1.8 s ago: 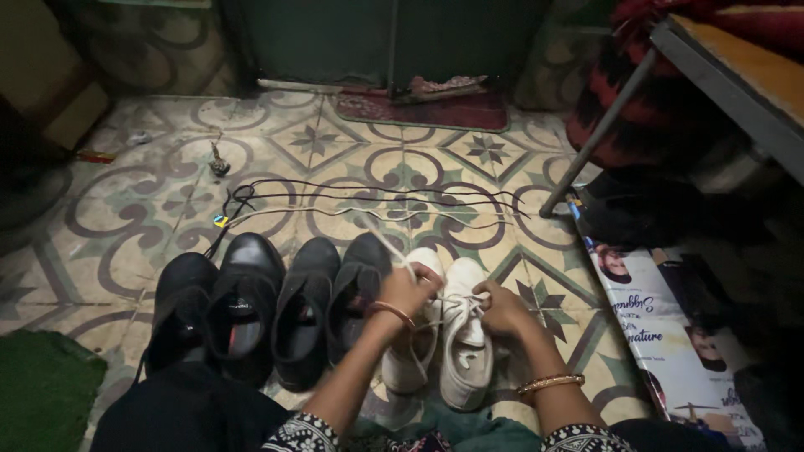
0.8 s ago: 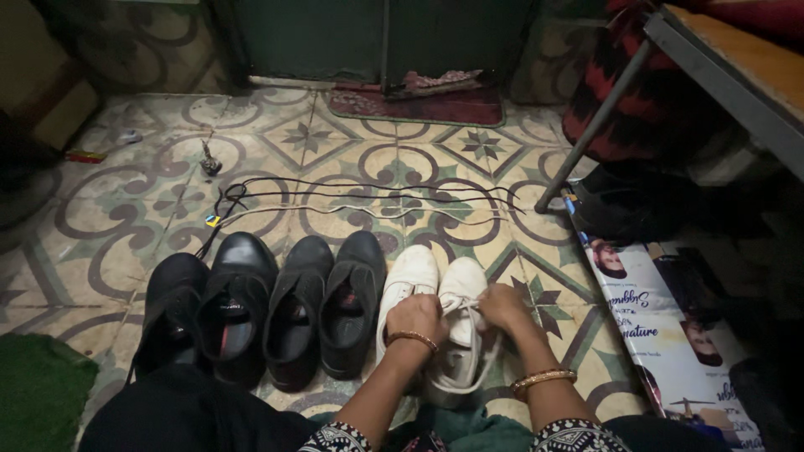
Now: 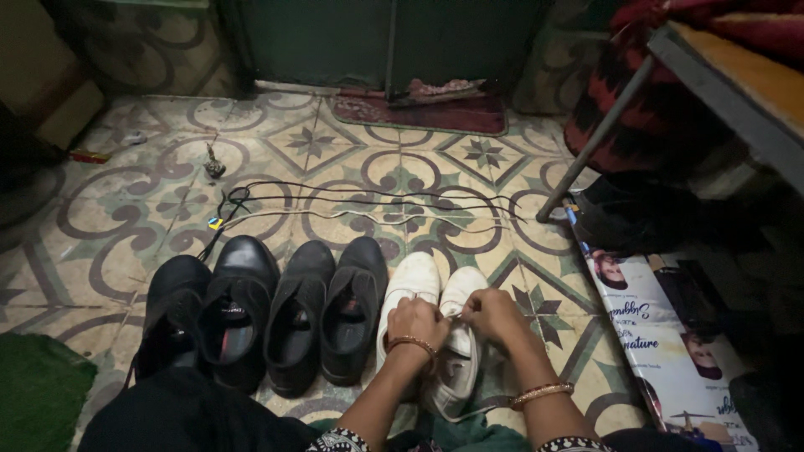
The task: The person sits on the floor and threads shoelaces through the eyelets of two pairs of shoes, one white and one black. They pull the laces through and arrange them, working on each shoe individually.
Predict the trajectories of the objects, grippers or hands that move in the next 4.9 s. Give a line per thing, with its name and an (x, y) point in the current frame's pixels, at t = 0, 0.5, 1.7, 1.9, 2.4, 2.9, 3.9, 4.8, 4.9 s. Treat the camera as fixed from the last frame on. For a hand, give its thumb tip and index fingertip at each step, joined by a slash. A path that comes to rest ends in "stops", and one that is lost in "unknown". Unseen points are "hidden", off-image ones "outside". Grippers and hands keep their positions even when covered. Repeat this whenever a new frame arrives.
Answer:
white shoelace: (457, 320) (467, 308) (468, 303) (464, 303) (464, 309) (458, 320) (470, 316) stops
left hand: (450, 321)/(439, 321) (449, 319)/(437, 321) (452, 312)/(437, 311) (445, 307)/(439, 296) (477, 312)/(465, 325) (464, 347)/(453, 313) (462, 298)/(460, 295) (466, 302)/(472, 300) (463, 298)/(464, 296)
right hand: (465, 316)/(471, 313) (501, 305)/(497, 292) (487, 297)/(493, 286) (480, 301)/(480, 295) (474, 303)/(476, 301) (482, 299)/(485, 297) (471, 323)/(488, 326) (477, 332)/(485, 317) (474, 331)/(478, 320)

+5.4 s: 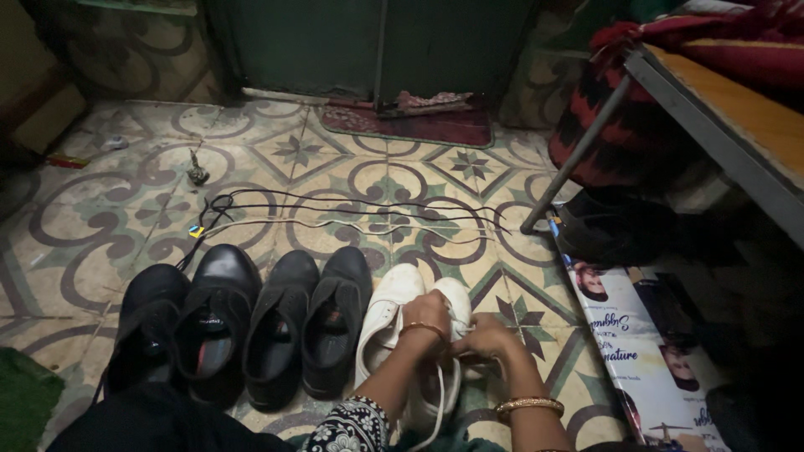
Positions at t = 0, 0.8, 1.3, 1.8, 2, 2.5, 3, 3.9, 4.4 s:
white shoelace: (455, 336) (459, 327) (455, 317) (447, 303) (447, 306) (441, 321) stops
left hand: (441, 307)/(439, 304) (445, 322)/(436, 298) (446, 341)/(431, 310) (439, 336)/(434, 317) (447, 348)/(430, 314) (454, 347)/(426, 308) (448, 345)/(426, 310) (440, 352)/(434, 338) (433, 327)/(436, 324)
right hand: (452, 352)/(460, 332) (461, 325)/(464, 313) (467, 319)/(471, 303) (459, 284)/(458, 281) (462, 292)/(463, 286) (441, 321)/(447, 317) (460, 306)/(464, 310) (455, 326)/(462, 326) (453, 335)/(453, 326)

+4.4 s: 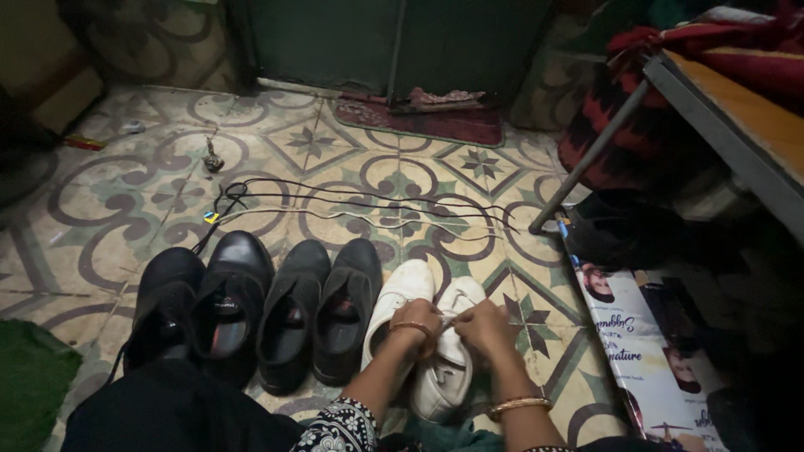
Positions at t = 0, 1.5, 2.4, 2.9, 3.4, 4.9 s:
white shoelace: (452, 314) (468, 318) (457, 309) (469, 308) (458, 305) (490, 293)
left hand: (438, 319)/(440, 317) (430, 310)/(429, 315) (427, 308)/(426, 312) (463, 307)/(450, 310) (443, 290)/(436, 296) (462, 335)/(457, 297)
right hand: (458, 328)/(458, 319) (493, 300)/(489, 306) (452, 369)/(449, 365) (469, 330)/(484, 336) (462, 339)/(477, 333) (500, 256)/(493, 254)

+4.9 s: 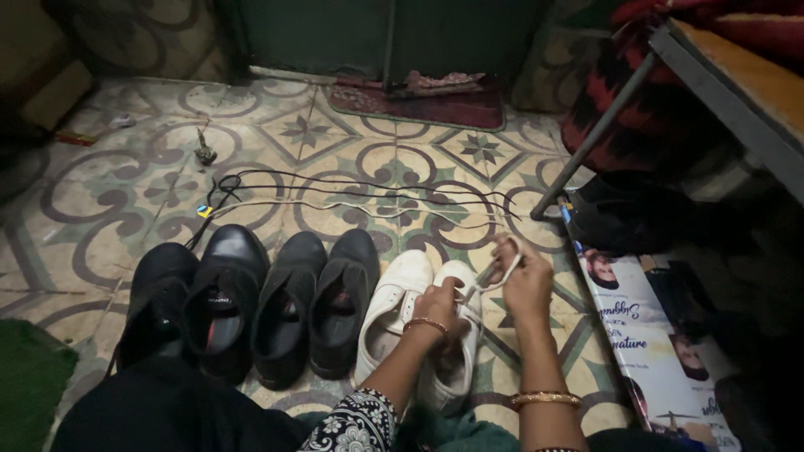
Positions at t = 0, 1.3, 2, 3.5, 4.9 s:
white canvas shoe: (454, 335) (450, 337) (453, 337) (406, 342) (406, 342)
white shoelace: (492, 281) (458, 289) (454, 283) (312, 228) (328, 196)
left hand: (465, 324)/(459, 285) (446, 295)/(440, 293) (420, 254)/(416, 259) (262, 214)/(265, 212) (173, 186)/(174, 176)
right hand: (502, 243)/(495, 240) (455, 328)/(469, 317) (465, 324)/(469, 334) (461, 251)/(453, 258) (536, 225)/(539, 222)

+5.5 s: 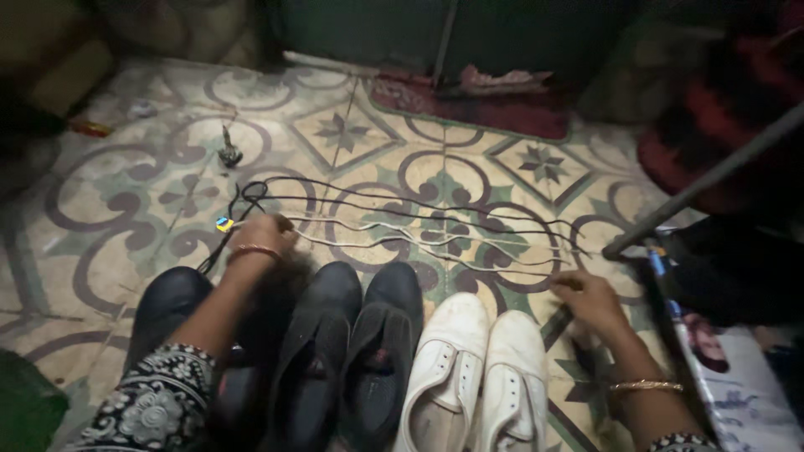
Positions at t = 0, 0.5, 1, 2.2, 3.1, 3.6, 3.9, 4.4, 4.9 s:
white canvas shoe: (515, 389) (486, 391) (490, 384) (536, 363) (543, 361) (537, 363) stops
white canvas shoe: (445, 379) (445, 379) (436, 375) (484, 344) (487, 354) stops
dark grey canvas shoe: (381, 357) (381, 357) (381, 357) (391, 335) (407, 329) (431, 345) (425, 333) stops
dark grey canvas shoe: (314, 357) (314, 357) (314, 357) (338, 328) (356, 322) (381, 333) (374, 339) stops
black leather shoe: (251, 352) (251, 352) (251, 352) (251, 352) (251, 352) (251, 352) (251, 352) (273, 327) (269, 323)
black leather shoe: (166, 316) (166, 316) (166, 316) (166, 316) (166, 316) (166, 316) (166, 316) (209, 309) (200, 317)
left hand: (295, 236)/(289, 228) (398, 336)/(392, 326) (419, 367)/(410, 347) (372, 327)/(358, 301) (382, 319)/(376, 302) (412, 334)/(401, 310) (297, 284)/(276, 277) (251, 329)/(220, 295) (252, 298)/(225, 285)
right hand: (554, 287)/(553, 278) (484, 365)/(492, 374) (439, 369)/(467, 377) (498, 346)/(522, 344) (466, 366)/(484, 367) (469, 345)/(477, 346) (462, 341)/(466, 337) (453, 342)/(454, 338) (441, 347)/(441, 341)

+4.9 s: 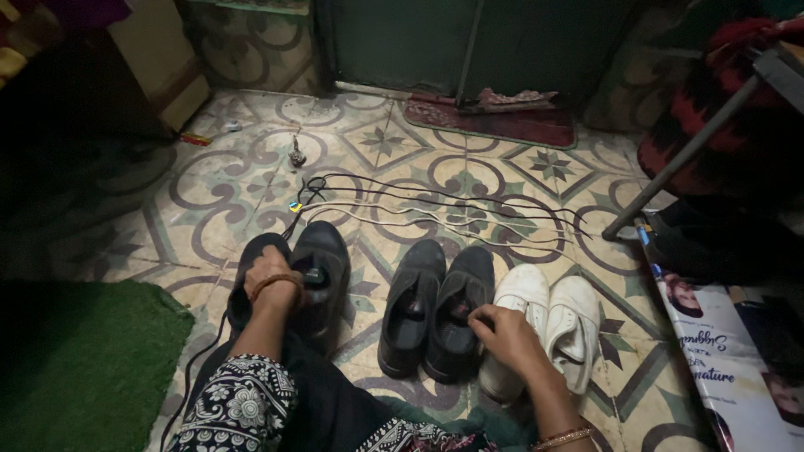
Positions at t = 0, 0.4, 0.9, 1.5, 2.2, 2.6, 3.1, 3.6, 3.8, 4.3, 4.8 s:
black leather shoe: (319, 284) (321, 265) (361, 282) (385, 294) stops
black leather shoe: (258, 276) (256, 259) (300, 270) (329, 280) (333, 298) stops
black shoelaces: (288, 231) (288, 231) (288, 231) (288, 231) (288, 231) (255, 245) (248, 240) (240, 236) (236, 239) (225, 221) (193, 244)
left hand: (295, 272)/(272, 259) (294, 261)/(279, 249) (335, 272)/(327, 260) (363, 291)/(362, 280) (300, 252)/(289, 252) (258, 283)/(253, 280) (250, 269)/(240, 265) (223, 247)/(227, 248) (221, 251)/(225, 250) (199, 226)/(201, 209) (258, 206)/(260, 188)
right hand: (474, 324)/(474, 319) (430, 344)/(430, 308) (409, 353)/(434, 325) (452, 366)/(467, 335) (441, 333)/(465, 306) (425, 315)/(431, 302) (423, 314)/(426, 305) stops

